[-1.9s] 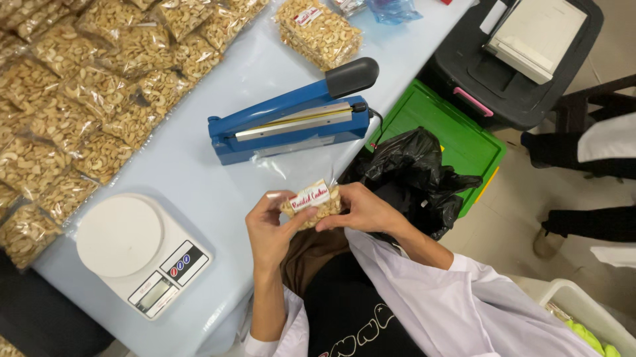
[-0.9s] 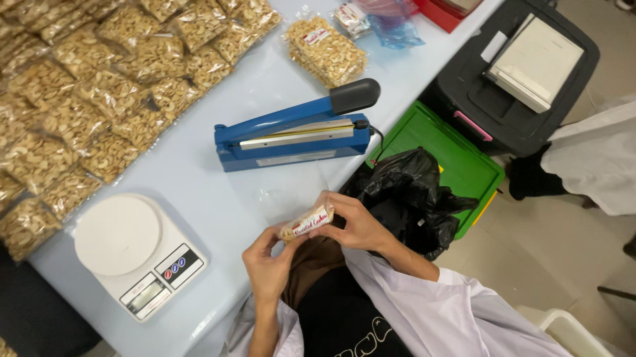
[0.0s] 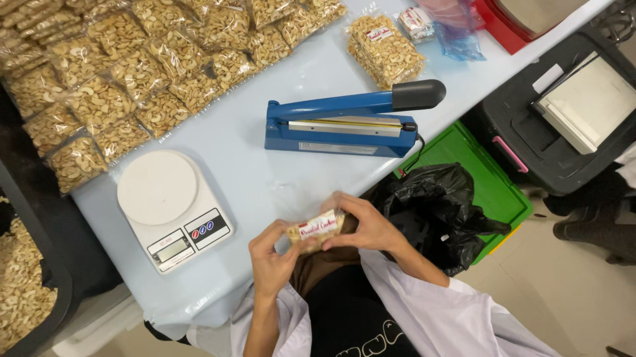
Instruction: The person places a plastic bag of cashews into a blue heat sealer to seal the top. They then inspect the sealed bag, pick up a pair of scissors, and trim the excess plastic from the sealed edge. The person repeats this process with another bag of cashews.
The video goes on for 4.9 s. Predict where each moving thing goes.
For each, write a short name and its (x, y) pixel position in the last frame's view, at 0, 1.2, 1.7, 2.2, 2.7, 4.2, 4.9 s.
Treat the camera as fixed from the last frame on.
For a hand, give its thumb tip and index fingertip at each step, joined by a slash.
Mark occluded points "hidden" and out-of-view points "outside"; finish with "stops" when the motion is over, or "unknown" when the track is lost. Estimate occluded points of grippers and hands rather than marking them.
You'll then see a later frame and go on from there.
labeled clear bag of cashews: (315, 229) (265, 245) (289, 217) (296, 185) (306, 180) (291, 217) (286, 225)
left hand: (310, 239)/(303, 226) (265, 248)/(253, 242) (284, 235)/(271, 221) (287, 224)/(274, 213) (274, 208)/(270, 189) (304, 226)/(289, 208) (296, 222)/(287, 213)
right hand: (327, 242)/(324, 217) (278, 249)/(267, 236) (308, 224)/(292, 217) (309, 209)/(307, 206) (308, 201)/(302, 188) (302, 224)/(316, 210) (299, 223)/(296, 209)

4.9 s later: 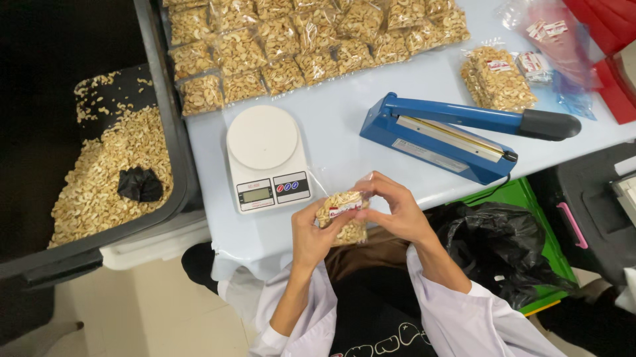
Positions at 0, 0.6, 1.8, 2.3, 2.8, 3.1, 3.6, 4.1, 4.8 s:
labeled clear bag of cashews: (343, 212) (320, 207) (251, 315) (258, 343) (233, 331) (251, 274) (394, 203) (417, 214) (435, 236)
black scissors: hidden hidden hidden hidden hidden (312, 173) (441, 213) (437, 223) (448, 248)
left hand: (352, 213)/(345, 202) (314, 208)/(309, 199) (232, 318)/(227, 315) (243, 344)/(240, 343) (215, 323)/(206, 316) (259, 258)/(248, 243) (415, 199)/(408, 180) (439, 211)/(432, 193) (458, 237)/(453, 221)
right hand: (357, 214)/(358, 201) (327, 202)/(324, 191) (152, 327)/(153, 321) unknown

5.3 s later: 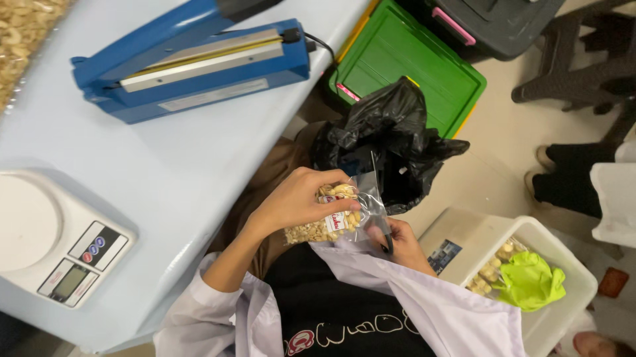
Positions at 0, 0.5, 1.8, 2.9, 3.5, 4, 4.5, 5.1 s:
labeled clear bag of cashews: (328, 215) (279, 218) (252, 151) (251, 117) (249, 115) (247, 115) (249, 116) (255, 110)
black scissors: (381, 210) (357, 152) outside outside stops
blue heat sealer: (194, 67) (194, 67) (194, 67) (210, 60) (219, 63) (221, 65) (206, 55) (210, 55)
left hand: (357, 208)/(351, 192) (281, 206)/(278, 197) (240, 131)/(240, 118) (241, 81)/(250, 92) (241, 81)/(248, 89) (240, 81)/(248, 87) (242, 81)/(249, 87) (256, 99)/(250, 91)
right hand: (371, 230)/(368, 236) (379, 169)/(381, 156) outside outside (246, 6)/(259, 5) (249, 8)/(258, 14) outside outside

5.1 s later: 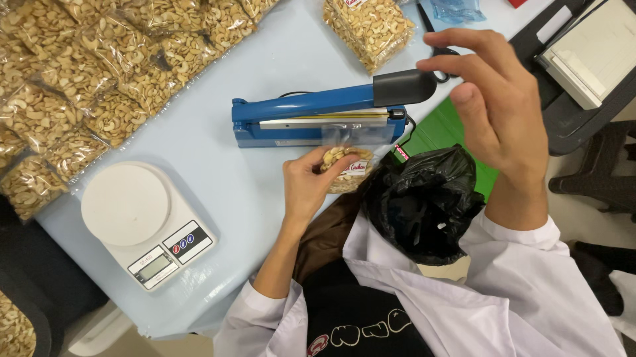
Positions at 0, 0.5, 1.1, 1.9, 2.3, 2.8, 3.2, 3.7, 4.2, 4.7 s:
labeled clear bag of cashews: (348, 166) (342, 167) (339, 165) (341, 165) (345, 167) (328, 199) (323, 205) (319, 205) (317, 204) (281, 206)
left hand: (352, 158)/(346, 149) (346, 147)/(343, 147) (344, 141)/(343, 144) (347, 139)/(343, 145) (350, 163)/(341, 152) (330, 195)/(321, 179) (325, 198)/(317, 185) (323, 199)/(313, 185) (313, 194)/(306, 180) (277, 218)/(265, 199)
right hand: (461, 83)/(431, 60) (389, 82)/(389, 68) (373, 86)/(382, 93) (421, 72)/(403, 46) (473, 97)/(451, 108) (375, 172)/(373, 167) (369, 171)/(362, 169) (350, 168)/(360, 170) (336, 185)/(338, 164) (292, 211)/(290, 197)

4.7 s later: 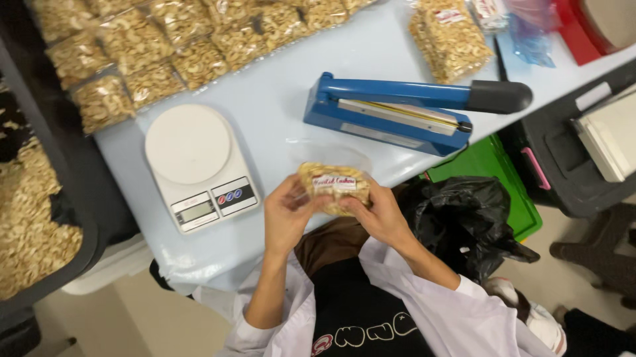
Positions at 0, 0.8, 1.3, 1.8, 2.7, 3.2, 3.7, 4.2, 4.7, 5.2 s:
labeled clear bag of cashews: (334, 185) (320, 188) (311, 192) (322, 203) (316, 206) (323, 196) (306, 184) (308, 176) (312, 171) (309, 186)
left hand: (329, 195)/(320, 175) (315, 204)/(307, 195) (316, 205)/(307, 193) (315, 210)/(308, 192) (310, 205)/(305, 196) (321, 211)/(307, 191) (318, 204)/(305, 181) (315, 204)/(303, 186) (322, 215)/(311, 201) (316, 213)/(306, 194)
right hand: (344, 192)/(342, 180) (329, 200)/(325, 179) (329, 198)/(326, 187) (324, 207)/(322, 194) (319, 203)/(318, 196) (323, 182)/(327, 182) (325, 198)/(324, 195) (322, 202)/(318, 183) stops

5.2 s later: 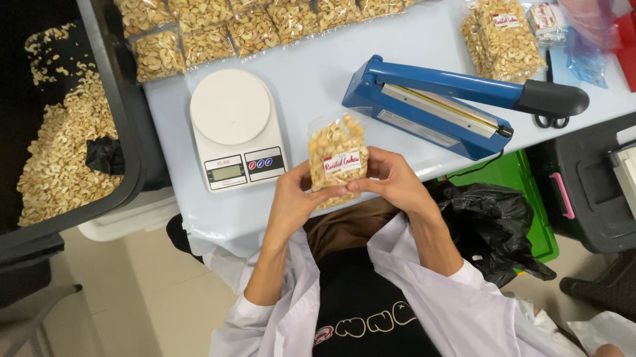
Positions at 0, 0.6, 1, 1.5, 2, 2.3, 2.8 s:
labeled clear bag of cashews: (337, 162) (348, 180) (351, 183) (334, 170) (342, 161) (353, 157) (383, 173)
left hand: (341, 188)/(332, 169) (349, 191)/(337, 178) (344, 190)/(336, 180) (321, 157)/(322, 166) (343, 154)/(334, 142) (354, 161)/(338, 133) (404, 174)/(395, 149)
right hand: (350, 183)/(345, 159) (353, 181)/(349, 162) (350, 167)/(351, 162) (348, 169)/(347, 160) (355, 165)/(349, 157) (362, 154)/(359, 155) (391, 193)/(389, 180)

